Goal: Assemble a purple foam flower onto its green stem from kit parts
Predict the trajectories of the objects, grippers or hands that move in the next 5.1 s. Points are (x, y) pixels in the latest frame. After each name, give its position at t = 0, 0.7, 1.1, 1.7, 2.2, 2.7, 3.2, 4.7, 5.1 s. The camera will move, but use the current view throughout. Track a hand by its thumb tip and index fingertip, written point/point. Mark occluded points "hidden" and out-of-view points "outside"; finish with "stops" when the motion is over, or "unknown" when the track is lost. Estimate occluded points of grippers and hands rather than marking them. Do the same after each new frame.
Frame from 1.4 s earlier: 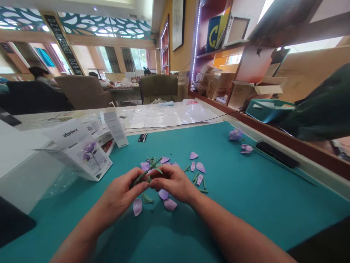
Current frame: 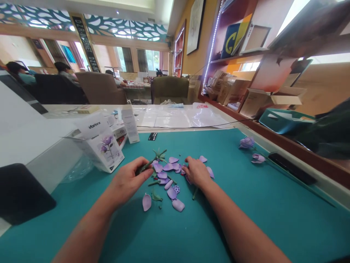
green branched flower stem: (145, 167) (149, 170) (150, 173) (151, 173) (153, 174) (147, 170) (147, 169) (146, 169) (152, 176)
large purple petal: (184, 170) (179, 168) (178, 173) (182, 172) (181, 173) (174, 170) (171, 169) (171, 170) (183, 178)
large purple petal: (178, 205) (178, 205) (178, 205) (178, 205) (178, 205) (178, 205) (176, 206) (178, 169) (177, 170)
left hand: (154, 169)/(148, 174) (157, 171)/(153, 176) (159, 176)/(155, 179) (161, 176)/(155, 181) (163, 177)/(157, 181) (158, 172)/(152, 174) (157, 171)/(152, 174) (155, 173)/(150, 176) (162, 180)/(157, 183)
right hand: (184, 168)/(184, 164) (173, 168)/(176, 171) (167, 174)/(172, 177) (169, 175)/(176, 178) (168, 175)/(176, 178) (176, 173)/(181, 182) (176, 202)/(173, 203) (177, 170)/(175, 173) (175, 170)/(174, 171)

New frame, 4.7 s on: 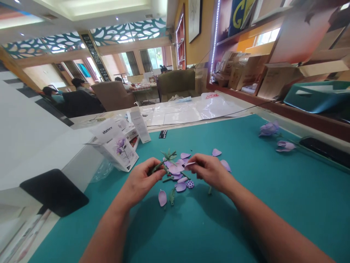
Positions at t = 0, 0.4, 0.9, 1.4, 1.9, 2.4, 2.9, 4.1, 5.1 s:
green branched flower stem: (156, 167) (163, 173) (165, 175) (166, 177) (166, 178) (164, 174) (153, 164) (155, 164) (157, 166)
large purple petal: (175, 169) (182, 177) (184, 179) (186, 182) (188, 184) (184, 177) (171, 162) (172, 163) hidden
large purple petal: (162, 198) (162, 198) (162, 198) (162, 198) (162, 198) (162, 198) (162, 198) hidden (176, 166)
left hand: (165, 170)/(161, 174) (172, 177)/(168, 181) (174, 178)/(169, 184) (175, 181)/(171, 186) (176, 182)/(171, 187) (172, 177)/(169, 182) (163, 166)/(160, 168) (162, 166)/(159, 168) (165, 167)/(162, 169)
right hand: (188, 166)/(186, 169) (185, 166)/(184, 168) (187, 167)/(181, 173) (186, 168)/(180, 174) (188, 167)/(180, 174) (191, 165)/(183, 161) (196, 158)/(194, 161) (162, 208)/(163, 204) (179, 165)/(179, 170)

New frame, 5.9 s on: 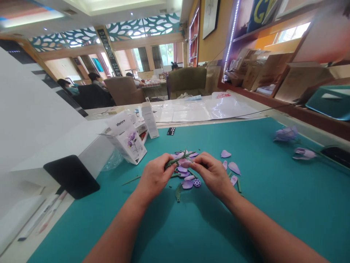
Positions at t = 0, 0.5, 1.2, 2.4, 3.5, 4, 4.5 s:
green branched flower stem: (168, 164) (170, 164) (161, 162) (141, 191) (144, 188) stops
large purple petal: (185, 163) (185, 164) (180, 161) (159, 176) hidden (158, 174) (158, 174)
small purple inner petal: (189, 178) (189, 178) (189, 178) (189, 178) (190, 163) (189, 164) (187, 166)
left hand: (175, 164)/(175, 166) (176, 165)/(176, 167) (169, 161)/(168, 164) (155, 193)/(152, 192) (189, 167)/(185, 160) (188, 159)/(189, 162) (187, 160)/(189, 165)
right hand: (189, 163)/(191, 169) (188, 163)/(193, 171) (200, 152)/(196, 159) (192, 176)/(190, 177) (192, 164)/(195, 168) (221, 145)/(219, 147) (235, 181)/(231, 181)

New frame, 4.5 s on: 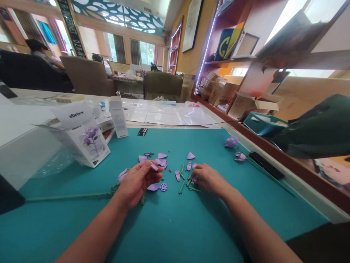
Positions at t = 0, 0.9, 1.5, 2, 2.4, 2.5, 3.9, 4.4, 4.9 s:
small purple inner petal: (154, 167) (156, 170) (159, 171) (160, 172) (160, 170) (159, 170) (162, 172) stops
small purple inner petal: (194, 179) (165, 164) (165, 171) (165, 169) (166, 167) (167, 167) (164, 171) stops
left hand: (155, 161)/(157, 166) (160, 169)/(161, 168) (165, 173)/(163, 172) (166, 177)/(165, 170) (164, 175)/(165, 167) (163, 175)/(163, 166) (166, 175)/(164, 174) (166, 176)/(163, 174) (164, 179)/(158, 178)
right hand: (196, 180)/(193, 181) (165, 165)/(165, 167) (164, 171)/(165, 169) (166, 169)/(165, 164) (166, 169)/(168, 159) (167, 168)/(170, 158) (165, 174)/(162, 167) (165, 173)/(162, 170) (165, 174)/(160, 170)

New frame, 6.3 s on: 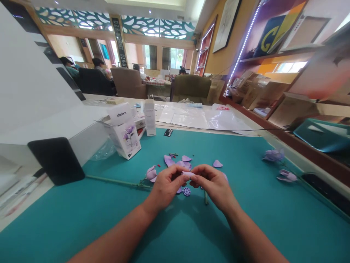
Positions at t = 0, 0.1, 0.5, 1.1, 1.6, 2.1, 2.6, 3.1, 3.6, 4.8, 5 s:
green branched flower stem: (134, 184) (134, 184) (134, 184) (134, 184) (135, 186) (133, 185) (147, 183) (162, 177) (161, 178) (156, 179) (158, 179)
large purple petal: (151, 173) (151, 173) (151, 173) (151, 173) (152, 172) (151, 172) (161, 170) (180, 175) (178, 179) (178, 175) (179, 176)
small purple inner petal: (186, 175) (188, 177) (189, 176) (190, 175) (190, 173) (193, 171) (195, 173) (200, 177) hidden hidden hidden
small purple inner petal: (189, 175) (191, 177) (191, 177) (191, 176) (191, 175) (194, 173) (197, 174) (201, 178) hidden hidden hidden
left hand: (190, 175)/(191, 174) (191, 177)/(191, 177) (190, 185)/(188, 185) (155, 180)/(157, 183) (151, 191)/(156, 187) (145, 180)/(144, 180) (163, 178)/(160, 183) (175, 180)/(176, 182) (177, 181)/(178, 183) (170, 179)/(172, 182) (173, 179)/(174, 183)
right hand: (191, 176)/(192, 176) (189, 179)/(191, 178) (188, 183)/(187, 177) (189, 181)/(189, 180) (186, 180)/(187, 176) (189, 177)/(189, 173) (198, 172)/(195, 170) (204, 179)/(200, 177) (195, 184)/(190, 185) (195, 183)/(195, 165) (179, 208)/(185, 160)

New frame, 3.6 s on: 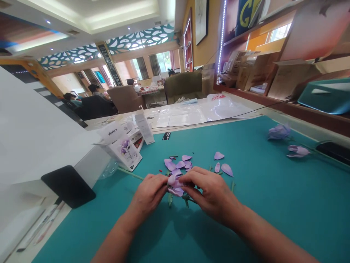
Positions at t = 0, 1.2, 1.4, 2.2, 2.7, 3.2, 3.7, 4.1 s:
green branched flower stem: (154, 184) (152, 186) (153, 186) (156, 187) (156, 186) (158, 175) (170, 189) (173, 185)
large purple petal: (173, 181) (175, 177) (176, 178) (177, 181) (176, 180) (161, 152) (180, 153) (185, 149)
left hand: (169, 185)/(174, 185) (166, 183)/(169, 186) (168, 183)/(171, 186) (170, 185)/(174, 185) (170, 184)/(173, 185) (168, 162)/(171, 162) (182, 171)/(187, 168) (184, 179)/(185, 186)
right hand: (183, 185)/(178, 186) (183, 183)/(181, 165) (176, 211)/(174, 162) (177, 195)/(174, 177) (177, 190)/(176, 173) (183, 173)/(181, 168) (190, 164)/(190, 167) (195, 158)/(194, 160)

